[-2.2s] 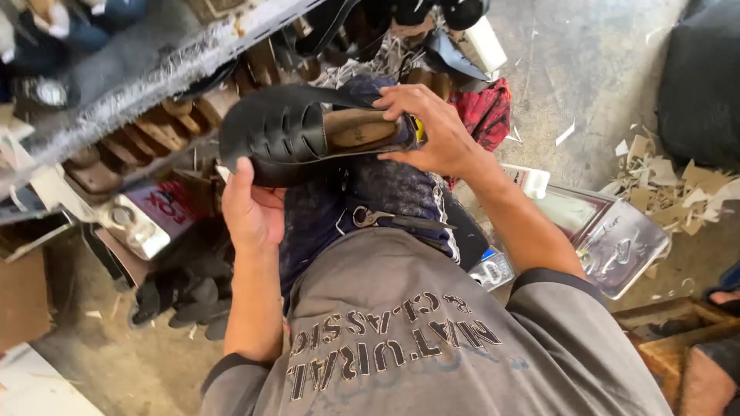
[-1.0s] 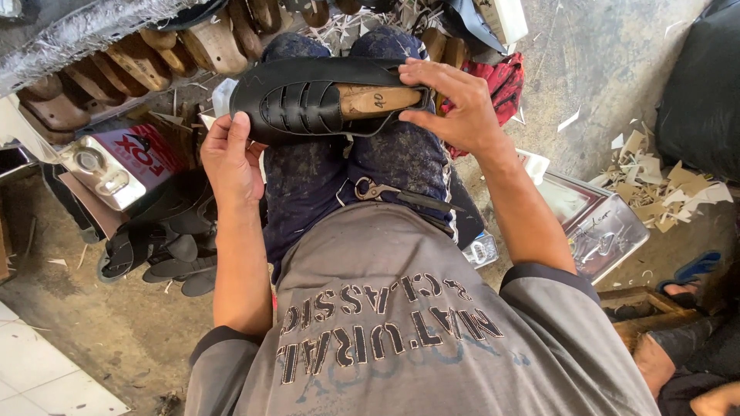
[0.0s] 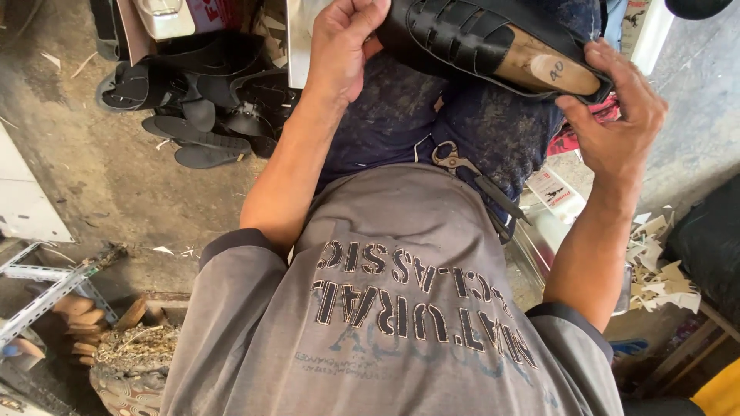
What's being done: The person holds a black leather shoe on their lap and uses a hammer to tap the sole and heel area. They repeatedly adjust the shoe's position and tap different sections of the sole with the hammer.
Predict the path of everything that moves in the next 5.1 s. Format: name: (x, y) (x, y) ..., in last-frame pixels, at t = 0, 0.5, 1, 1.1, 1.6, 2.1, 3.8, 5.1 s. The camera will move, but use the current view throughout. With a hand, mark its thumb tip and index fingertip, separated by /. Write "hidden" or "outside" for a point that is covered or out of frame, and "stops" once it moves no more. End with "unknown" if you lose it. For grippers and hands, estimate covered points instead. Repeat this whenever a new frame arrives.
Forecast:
black leather shoe on wooden last: (491, 46) (485, 44) (475, 35) (476, 37) (480, 40) (499, 48) (434, 39) (558, 62)
left hand: (385, 3)/(368, 22) outside/(363, 2) outside outside outside outside outside (423, 23)/(420, 39)
right hand: (556, 96)/(592, 52) (547, 100)/(591, 50) (564, 117)/(593, 55) (554, 102)/(592, 57) (548, 97)/(586, 65) (556, 98)/(595, 59) unknown

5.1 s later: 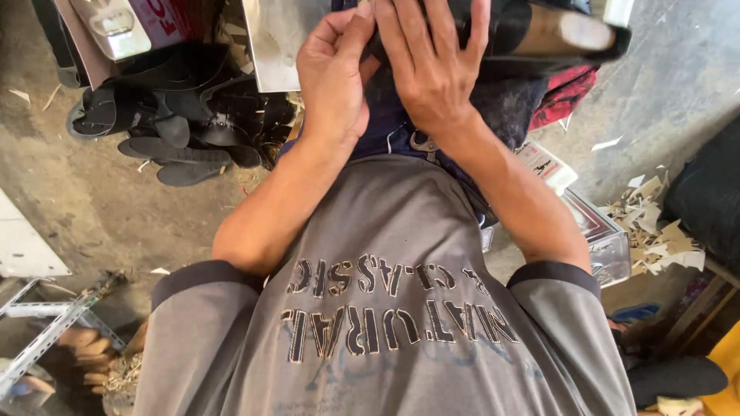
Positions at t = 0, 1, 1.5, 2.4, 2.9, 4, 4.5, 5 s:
black leather shoe on wooden last: (509, 32) (555, 121) (422, 50) outside (436, 31) (470, 98) (410, 80) (430, 38)
metal lasting pliers: (425, 143) (425, 143) (425, 143) (451, 159) (517, 157) (498, 177) (473, 192) (482, 132)
left hand: (366, 9)/(366, 26) (551, 126)/(588, 81) (350, 18)/outside outside (445, 52)/outside (459, 142)/(496, 64) (398, 175)/(437, 46) (438, 76)/outside
right hand: (382, 32)/(380, 4) (555, 110)/(582, 48) (544, 151)/(588, 45) (452, 170)/(473, 159) (487, 189)/(474, 170) (486, 212)/(468, 192) (461, 208)/(451, 198) (474, 160)/(462, 143)

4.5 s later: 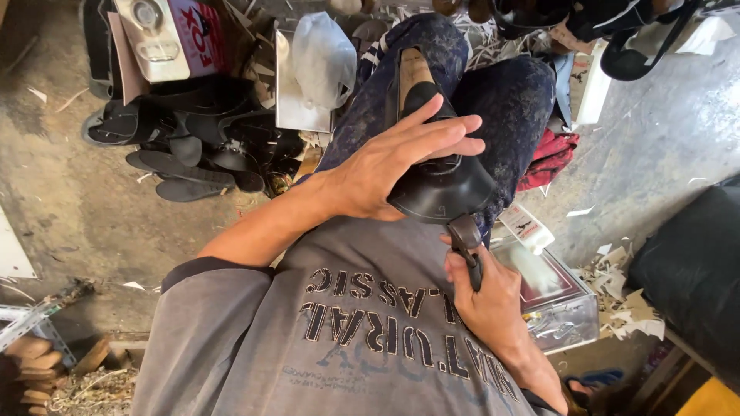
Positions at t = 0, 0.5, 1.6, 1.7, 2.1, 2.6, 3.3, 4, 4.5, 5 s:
black leather shoe on wooden last: (434, 156) (451, 128) (457, 61) (457, 43) (449, 23) (461, 78) (442, 100) (430, 163) (435, 162) (451, 137)
metal lasting pliers: (467, 246) (481, 199) (484, 138) (483, 119) (474, 94) (478, 148) (462, 183) (484, 221) stops
left hand: (415, 228)/(457, 135) (454, 155)/(480, 103) (451, 102)/(476, 25) (451, 81)/outside (448, 60)/outside (447, 128)/(477, 31) (446, 116)/(454, 70) (436, 236)/(436, 218) (433, 243)/(458, 240) (482, 94)/(481, 72)
right hand: (455, 258)/(446, 249) (471, 220)/(461, 204) (468, 161)/(463, 146) (468, 144)/(462, 129) (458, 121)/(457, 103) (462, 172)/(458, 158) (459, 204)/(457, 179) unknown

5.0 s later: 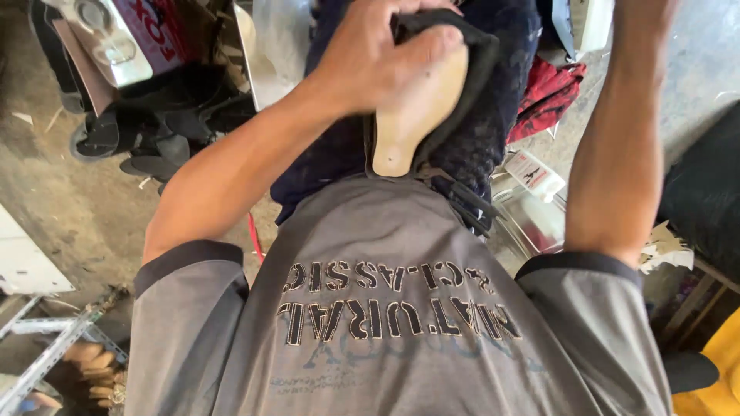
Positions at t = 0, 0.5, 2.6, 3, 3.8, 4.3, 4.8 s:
black leather shoe on wooden last: (422, 98) (423, 91) (438, 75) (429, 83) (428, 85) (429, 86) (430, 91)
wooden-handled hammer: hidden (540, 92) (461, 167) (461, 167) (461, 167) (454, 162) (600, 85)
left hand: (448, 44)/(446, 15) (441, 58)/(456, 37) (456, 41)/(468, 12) (450, 53)/(468, 12) (450, 53)/(465, 12) (446, 55)/(462, 13) (450, 62)/(467, 20)
right hand: outside/(598, 5) (504, 85)/(521, 74) unknown

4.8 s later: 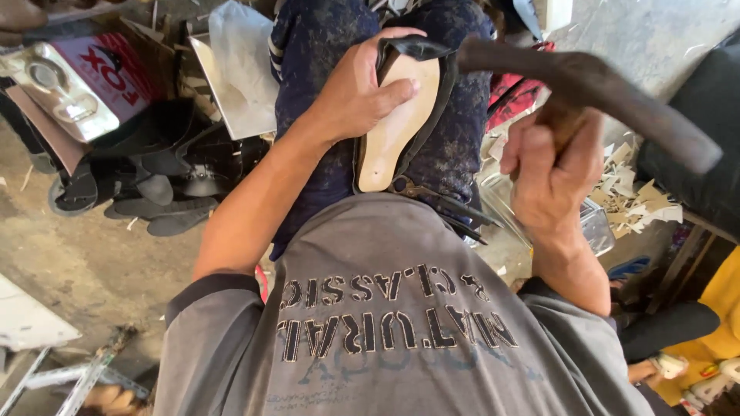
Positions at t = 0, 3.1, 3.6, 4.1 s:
black leather shoe on wooden last: (400, 113) (417, 91) stops
wooden-handled hammer: (567, 102) (472, 160) stops
left hand: (415, 83)/(427, 38) (436, 58)/(440, 13) (439, 54)/(446, 9) (442, 66)/(449, 22)

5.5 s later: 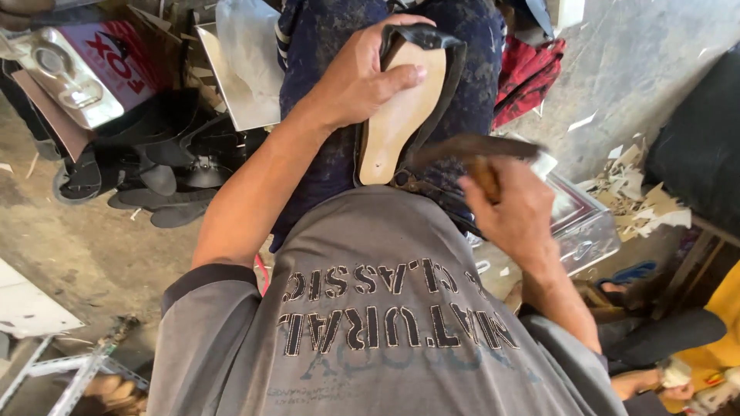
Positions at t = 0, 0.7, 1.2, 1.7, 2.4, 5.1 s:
black leather shoe on wooden last: (405, 104) (401, 108) (401, 111) (371, 69) (387, 108) (416, 78)
metal lasting pliers: (434, 194) (434, 194) (434, 194) (434, 194) (486, 179) (465, 121)
wooden-handled hammer: (481, 168) (485, 81) outside hidden hidden hidden
left hand: (423, 72)/(433, 29) (418, 68)/(429, 29) (401, 111)/(374, 56) (338, 106)/(383, 39) (359, 105)/(417, 75) (429, 92)/(381, 94)
right hand: (466, 184)/(484, 175) (461, 95)/(485, 67) (526, 22)/(536, 22) unknown

